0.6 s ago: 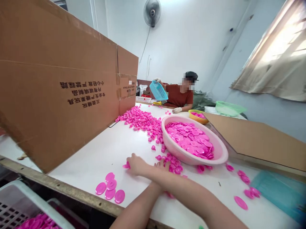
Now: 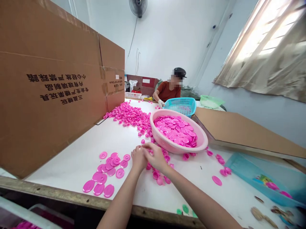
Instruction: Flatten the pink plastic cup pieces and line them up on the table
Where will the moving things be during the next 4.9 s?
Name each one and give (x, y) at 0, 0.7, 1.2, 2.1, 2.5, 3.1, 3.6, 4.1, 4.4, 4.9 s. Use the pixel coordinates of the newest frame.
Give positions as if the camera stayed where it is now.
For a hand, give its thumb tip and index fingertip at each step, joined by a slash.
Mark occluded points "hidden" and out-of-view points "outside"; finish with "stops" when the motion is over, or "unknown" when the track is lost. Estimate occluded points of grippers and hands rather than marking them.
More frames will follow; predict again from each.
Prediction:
bunch of pink plastic cups: (160, 169) (166, 160) (170, 161) stops
pink oval disc: (127, 158) (127, 158) (140, 165) (152, 177) (156, 179) (122, 196) hidden hidden hidden hidden
small pink plastic cup: hidden hidden (150, 176) (150, 178) (139, 184) (120, 196) hidden hidden hidden hidden
pink oval disc: hidden hidden hidden (128, 158) (128, 158) (128, 158) (142, 172) (154, 170) (157, 169) (162, 168)
left hand: (147, 152)/(145, 147) (132, 158)/(132, 155) (140, 166)/(140, 166) (150, 167)/(148, 167) (151, 162)/(151, 159) (122, 175)/(122, 176) (122, 169)/(122, 162) (144, 166)/(147, 160) (143, 171)/(145, 157) (143, 171)/(144, 157)
right hand: (143, 151)/(139, 147) (159, 163)/(156, 156) (155, 170)/(150, 167) (149, 174)/(151, 176) (150, 176)/(152, 175) (136, 175)/(133, 174) (142, 175)/(138, 171) (153, 173)/(151, 166) (156, 171)/(156, 164) (161, 169)/(160, 163)

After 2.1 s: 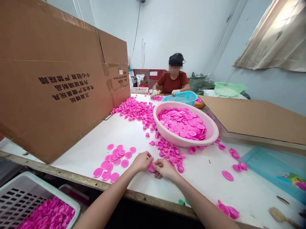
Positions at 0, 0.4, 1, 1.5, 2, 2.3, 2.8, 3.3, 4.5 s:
pink oval disc: (152, 168) (156, 170) (121, 183) hidden hidden hidden hidden hidden hidden
small pink plastic cup: (152, 169) (141, 174) (122, 182) hidden hidden hidden hidden hidden hidden
pink oval disc: (132, 150) (132, 150) (132, 150) (146, 163) (158, 162) (161, 161) (166, 160) (148, 160) (152, 167)
left hand: (152, 158)/(151, 159) (154, 154)/(154, 151) (125, 165)/(125, 165) (125, 160)/(125, 153) (147, 157)/(150, 152) (146, 162)/(147, 150) (145, 162)/(147, 150) (150, 163)/(150, 151) (151, 148)/(151, 146)
right hand: (151, 165)/(153, 167) (152, 167)/(155, 167) (137, 166)/(135, 165) (145, 166)/(142, 162) (156, 165)/(154, 158) (160, 163)/(159, 156) (164, 162)/(164, 156) (149, 156)/(148, 158) (150, 161)/(152, 162)

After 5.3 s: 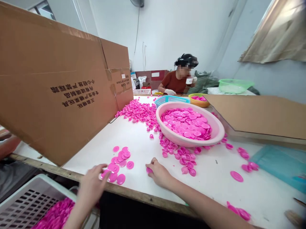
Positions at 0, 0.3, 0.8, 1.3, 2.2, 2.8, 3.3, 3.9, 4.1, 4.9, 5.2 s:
pink oval disc: (150, 170) (169, 165) (173, 156) (162, 158) (164, 162) (155, 167) hidden hidden hidden hidden hidden
small pink plastic cup: hidden hidden (158, 153) (160, 160) (157, 164) (155, 167) hidden hidden hidden hidden hidden
pink oval disc: (130, 165) (130, 165) (130, 165) (130, 165) (130, 165) (130, 165) (130, 165) (143, 153) (161, 158) (165, 162) (166, 162)
left hand: (110, 173)/(108, 169) (166, 159)/(164, 150) (160, 155)/(161, 152) (163, 162)/(162, 157) (162, 151)/(160, 148) (158, 151)/(156, 154) (82, 191)/(80, 195) (143, 151)/(146, 152) (160, 152)/(162, 154) (163, 148)/(161, 146) (163, 150)/(163, 149)
right hand: (150, 174)/(146, 168) (168, 170)/(165, 165) (174, 153)/(173, 149) (161, 155)/(162, 154) (163, 160)/(163, 156) (161, 160)/(160, 156) (164, 159)/(161, 153) (165, 151)/(163, 149) (163, 154)/(161, 153) (163, 158)/(164, 160) (163, 161)/(165, 159)

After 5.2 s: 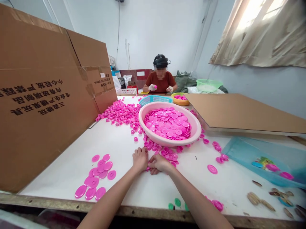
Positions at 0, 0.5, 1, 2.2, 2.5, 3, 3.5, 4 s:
pink oval disc: (148, 168) (141, 174) hidden hidden hidden hidden hidden hidden
pink oval disc: (111, 174) (111, 174) (124, 181) (142, 165) (141, 166) (140, 168) (142, 171) hidden
left hand: (147, 154)/(146, 153) (140, 160)/(140, 161) unknown
right hand: (147, 166)/(149, 164) (142, 171)/(142, 171) (125, 189)/(121, 180) (144, 163)/(143, 161) (140, 165)/(140, 164) (138, 165)/(141, 164) (142, 167)/(143, 161) (132, 174)/(127, 167)

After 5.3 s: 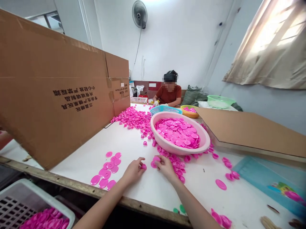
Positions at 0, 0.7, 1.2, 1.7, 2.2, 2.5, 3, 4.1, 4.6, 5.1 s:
pink oval disc: (156, 160) (145, 168) (148, 174) (144, 176) hidden hidden hidden hidden hidden hidden
pink oval disc: hidden hidden (153, 164) (153, 164) (152, 165) (155, 165) (158, 160) (154, 169) (149, 172) hidden
small pink plastic cup: (145, 143) (145, 143) (145, 143) (145, 143) (145, 143) (147, 151) (153, 167) (154, 170) (149, 173) hidden
left hand: (144, 168)/(145, 160) (144, 169)/(145, 156) (146, 160)/(147, 155) (144, 160)/(144, 161) (109, 168)/(105, 161) (148, 149)/(148, 141) (154, 169)/(153, 160) (153, 156)/(151, 155) (148, 158)/(148, 159) outside
right hand: (155, 161)/(154, 158) (145, 166)/(144, 168) (146, 170)/(146, 170) (145, 172)/(143, 171) (154, 166)/(151, 161) (154, 164)/(152, 162) (159, 155)/(157, 157) (154, 164)/(155, 165) (148, 166)/(151, 169) (143, 179)/(143, 180)

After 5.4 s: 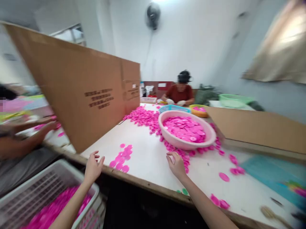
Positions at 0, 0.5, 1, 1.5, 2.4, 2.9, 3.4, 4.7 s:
pale pink basin of discs: (186, 130) (186, 130) (186, 130) (182, 129) hidden hidden (202, 152) (188, 128)
heap of pink plastic cups: hidden hidden hidden (159, 124) (159, 124) (159, 129) (159, 135) (167, 147)
left hand: (104, 159)/(99, 154) (145, 154)/(146, 149) (147, 154)/(148, 153) (141, 151)/(139, 149) (154, 128)/(150, 126) (160, 123)/(156, 121) (163, 133)/(162, 129) (159, 129)/(159, 130)
right hand: (168, 156)/(168, 155) (187, 149)/(192, 149) (188, 142)/(182, 147) (187, 138)/(185, 140) unknown

